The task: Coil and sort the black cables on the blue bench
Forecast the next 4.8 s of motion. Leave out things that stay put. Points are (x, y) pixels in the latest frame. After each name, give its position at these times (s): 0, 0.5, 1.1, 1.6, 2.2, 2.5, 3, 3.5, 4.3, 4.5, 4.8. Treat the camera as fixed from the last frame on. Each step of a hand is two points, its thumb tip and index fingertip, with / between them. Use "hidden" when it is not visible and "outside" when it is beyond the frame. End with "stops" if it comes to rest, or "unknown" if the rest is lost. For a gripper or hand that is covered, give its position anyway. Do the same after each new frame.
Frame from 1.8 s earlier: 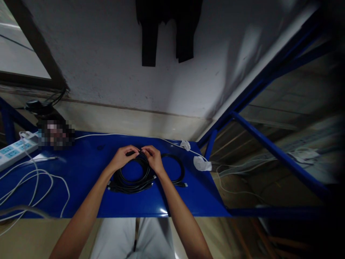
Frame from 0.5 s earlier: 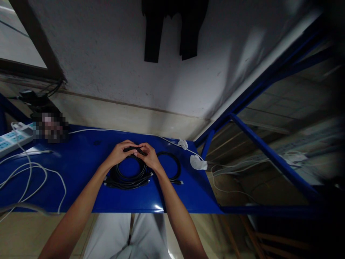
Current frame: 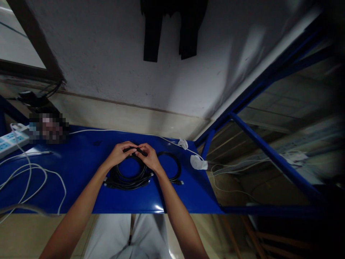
left hand: (136, 150)/(138, 147) (137, 151)/(137, 147) (136, 150)/(136, 147) (136, 149)/(137, 148) (135, 150)/(136, 149) (135, 150)/(135, 150) (135, 151)/(137, 150) (135, 156)/(136, 156) (127, 161)/(131, 156) (115, 153)/(118, 146) (98, 150)/(101, 146)
right hand: (136, 152)/(138, 149) (136, 151)/(138, 150) (136, 151)/(136, 150) (136, 151)/(137, 151) (137, 152)/(136, 151) (137, 152)/(136, 151) (136, 152)/(136, 151) (137, 158)/(133, 157) (165, 185)/(164, 177) (165, 185)/(164, 177) (163, 186)/(162, 177)

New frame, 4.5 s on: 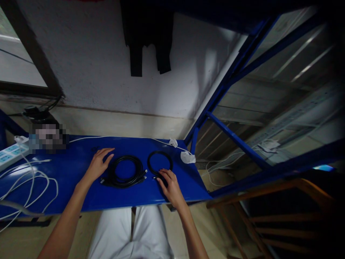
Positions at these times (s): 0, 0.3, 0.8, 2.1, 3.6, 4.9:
left hand: (112, 155)/(115, 148) (96, 154)/(98, 151) (90, 164)/(87, 158) (101, 161)/(99, 157) (117, 153)/(117, 151) (128, 186)/(129, 182)
right hand: (159, 179)/(158, 171) (157, 180)/(156, 172) (158, 180)/(156, 172) (120, 165)/(121, 156) (132, 153)/(131, 149) (146, 190)/(144, 192)

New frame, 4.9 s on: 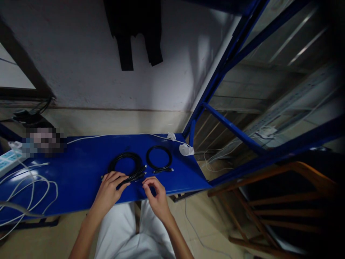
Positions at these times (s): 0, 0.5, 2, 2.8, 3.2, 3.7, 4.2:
left hand: (129, 183)/(130, 178) (128, 180)/(129, 178) (130, 175)/(133, 175) (131, 178)/(130, 176) (129, 177)/(130, 177) (130, 177)/(133, 176) (131, 183)/(131, 178)
right hand: (146, 184)/(144, 186) (141, 182)/(140, 184) (133, 180)/(134, 179) (133, 179)/(132, 180) stops

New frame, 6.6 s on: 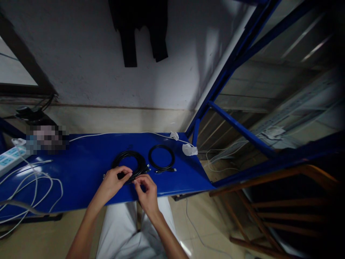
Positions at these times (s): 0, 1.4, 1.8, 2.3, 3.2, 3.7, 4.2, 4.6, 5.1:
small coiled black cable: (162, 158) (162, 158) (162, 158) (162, 158) (162, 158) (166, 160) (156, 151) (130, 141) (131, 151)
left hand: (131, 173)/(132, 173) (131, 175)/(133, 175) (130, 177)/(133, 176) (129, 180)/(134, 178) (132, 180)/(132, 180) (131, 148)/(132, 141) (126, 142)/(124, 141) (119, 138)/(121, 137) (126, 146)/(127, 145)
right hand: (136, 181)/(134, 183) (136, 177)/(134, 176) (135, 176)/(132, 176) (134, 177)/(132, 178) (150, 175)/(151, 165) (163, 173)/(161, 170) (157, 158)/(157, 155) (128, 155)/(127, 153) (129, 167)/(125, 165)

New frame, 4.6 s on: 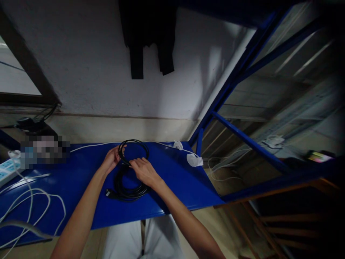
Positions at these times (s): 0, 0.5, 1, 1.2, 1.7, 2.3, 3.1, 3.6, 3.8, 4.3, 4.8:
small coiled black cable: (134, 153) (135, 164) (133, 172) (133, 170) (132, 170) (132, 172) (132, 171) (133, 171) (133, 170) (134, 170) (136, 168)
left hand: (122, 148)/(124, 147) (130, 158)/(131, 156) (131, 158)/(132, 160) (130, 154)/(131, 155) (128, 149)/(129, 145) (133, 155)/(133, 151) (127, 150)/(128, 148) (136, 154)/(135, 155) (135, 153)/(134, 155) stops
right hand: (132, 167)/(130, 165) (134, 181)/(129, 179) (132, 163)/(134, 155) (133, 156)/(133, 153) (137, 150)/(134, 154) (135, 154)/(134, 152) (138, 151)/(138, 153) (139, 150)/(140, 152) (139, 151)/(139, 152) (140, 151)/(140, 152) (137, 157)/(136, 157)

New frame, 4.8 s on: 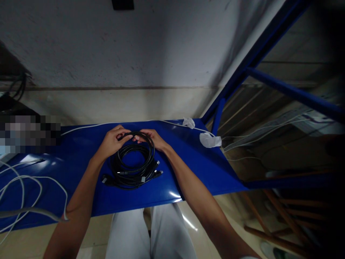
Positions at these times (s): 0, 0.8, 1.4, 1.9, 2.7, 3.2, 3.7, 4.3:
right hand: (136, 139)/(136, 139) (139, 133)/(139, 133) (139, 133)/(139, 133) (137, 136)/(136, 135) (135, 140)/(137, 134) (135, 139)/(135, 135) (135, 139)/(135, 134) (145, 165)/(147, 150)

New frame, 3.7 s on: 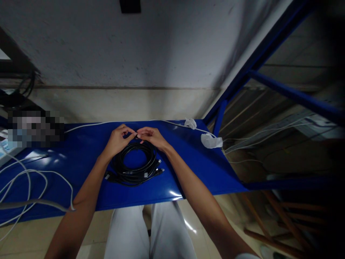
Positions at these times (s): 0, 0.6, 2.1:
small coiled black cable: (136, 155) (134, 156) (135, 163)
left hand: (136, 133)/(135, 134) (135, 135)/(134, 136) (124, 180)/(125, 174)
right hand: (138, 137)/(137, 133) (148, 162)/(150, 149) (149, 162)/(152, 153)

